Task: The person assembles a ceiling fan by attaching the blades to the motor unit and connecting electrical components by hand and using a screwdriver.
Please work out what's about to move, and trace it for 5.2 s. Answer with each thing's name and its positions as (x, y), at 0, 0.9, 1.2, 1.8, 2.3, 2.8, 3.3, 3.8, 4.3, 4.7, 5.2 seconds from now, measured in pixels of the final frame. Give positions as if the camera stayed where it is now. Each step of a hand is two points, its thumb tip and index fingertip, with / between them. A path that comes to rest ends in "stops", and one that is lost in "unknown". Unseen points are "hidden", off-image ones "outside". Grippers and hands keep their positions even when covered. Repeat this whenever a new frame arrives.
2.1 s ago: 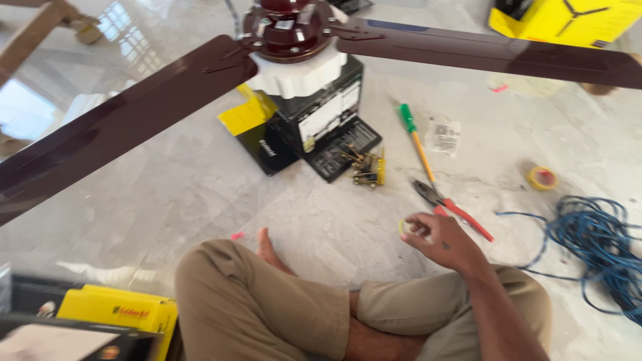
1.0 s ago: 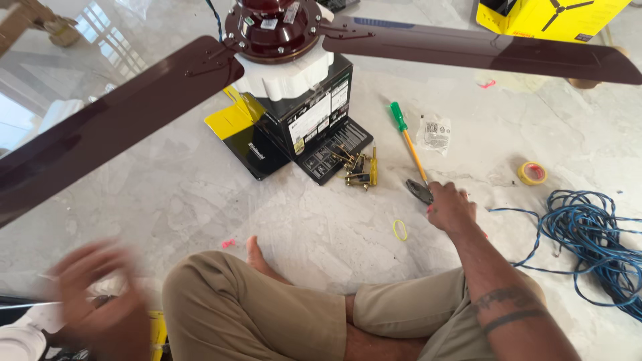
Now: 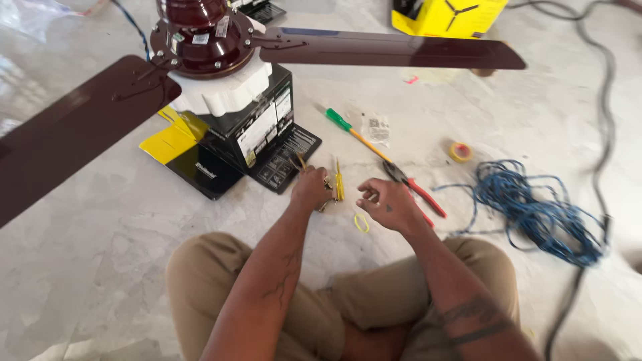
brass shackle clamp with black rubber roller: hidden hidden (311, 143) (303, 132) (312, 142) (311, 149) (311, 155) (313, 155) (314, 155) (316, 155) (312, 162)
brass shackle clamp with black rubber roller: (327, 183) (317, 175) stops
left hand: (332, 194)/(325, 177) (316, 183)/(315, 159) (329, 162)/(312, 147) (307, 133)/(311, 127) (317, 136)/(324, 144) (316, 143)/(319, 149) (319, 148)/(322, 151) (315, 153)/(315, 160) (316, 154)/(317, 160) (308, 144)/(317, 147) (314, 156)/(315, 145)
right hand: (363, 207)/(365, 194) (336, 210)/(321, 179) (335, 202)/(331, 176) (325, 144)/(320, 150) (328, 144)/(329, 137) (325, 154)/(328, 140) (325, 160)/(326, 149) (319, 169)/(324, 163) (323, 163)/(329, 166) (328, 155)/(329, 162) (329, 150)/(325, 159)

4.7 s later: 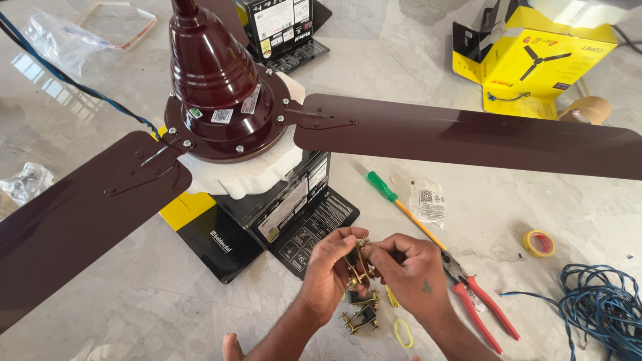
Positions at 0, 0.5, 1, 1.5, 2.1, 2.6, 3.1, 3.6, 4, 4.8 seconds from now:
brass shackle clamp with black rubber roller: (358, 261) (353, 269) (363, 265) (356, 257) (356, 261) (351, 260) (352, 249) (356, 250) (353, 247) (362, 253)
left hand: (348, 237)/(359, 238) (354, 252)/(355, 230) (357, 248)/(371, 242) (357, 236)/(371, 235) (361, 243)/(367, 242) (356, 245)/(367, 244) (363, 249)/(367, 242) (368, 254)/(368, 242) (365, 248)/(364, 239) (364, 237)/(364, 233)
right hand: (372, 250)/(372, 258) (375, 248)/(368, 254) (380, 246)/(377, 251) (377, 251)/(373, 237) (373, 252)/(369, 241) (375, 248)/(374, 235) (372, 257)/(372, 240) (374, 249)/(374, 239) (373, 240)/(366, 239) (372, 248)/(368, 228)

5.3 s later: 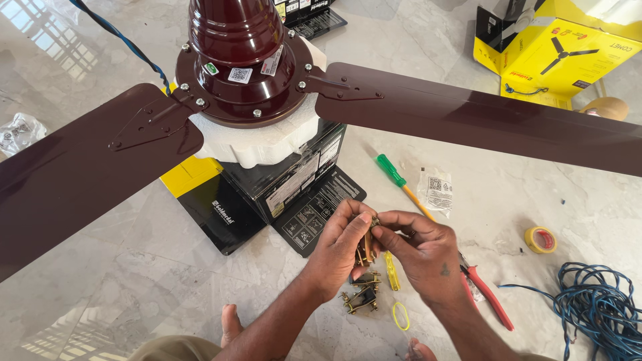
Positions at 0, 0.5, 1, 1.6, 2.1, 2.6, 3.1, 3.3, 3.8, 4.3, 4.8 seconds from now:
brass shackle clamp with black rubber roller: (366, 244) (375, 242) (379, 241) (377, 234) (374, 227) (370, 224) (372, 226) (373, 227) (366, 230) hidden hidden
left hand: (363, 213)/(370, 220) (370, 212)/(372, 221) (369, 223)/(376, 218) (377, 232)/(383, 218) (379, 228)/(382, 217) (381, 230)/(378, 212) (380, 231)/(379, 217) (381, 231)/(380, 215) (374, 234)/(374, 227) (373, 238)/(378, 245) (374, 247)/(378, 255)
right hand: (378, 234)/(376, 217) (386, 227)/(388, 222) (386, 241)/(381, 230) (387, 236)/(379, 228) (386, 236)/(383, 217) (387, 233)/(384, 213) (385, 237)/(384, 215) (388, 237)/(386, 218) (383, 235)/(381, 222) (380, 242)/(377, 232) (383, 255)/(375, 240)

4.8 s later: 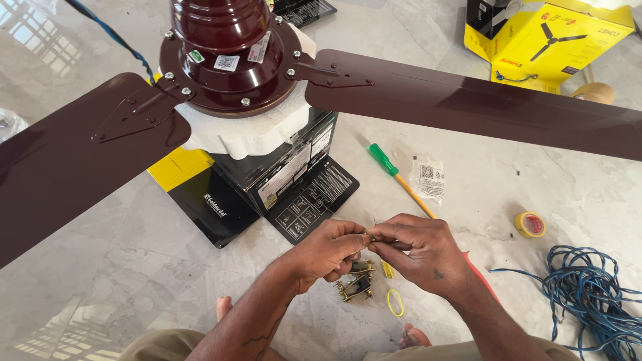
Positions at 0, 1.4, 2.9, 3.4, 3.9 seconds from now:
brass shackle clamp with black rubber roller: hidden (339, 205) (352, 212) (346, 223) (342, 223)
left hand: (368, 238)/(371, 247) (336, 207)/(330, 188) (362, 217)/(359, 193) (362, 221)/(358, 215) (363, 221)/(364, 220)
right hand: (376, 246)/(368, 231) (364, 231)/(366, 208) (372, 236)/(368, 220) (378, 232)/(374, 220) (382, 224)/(368, 229)

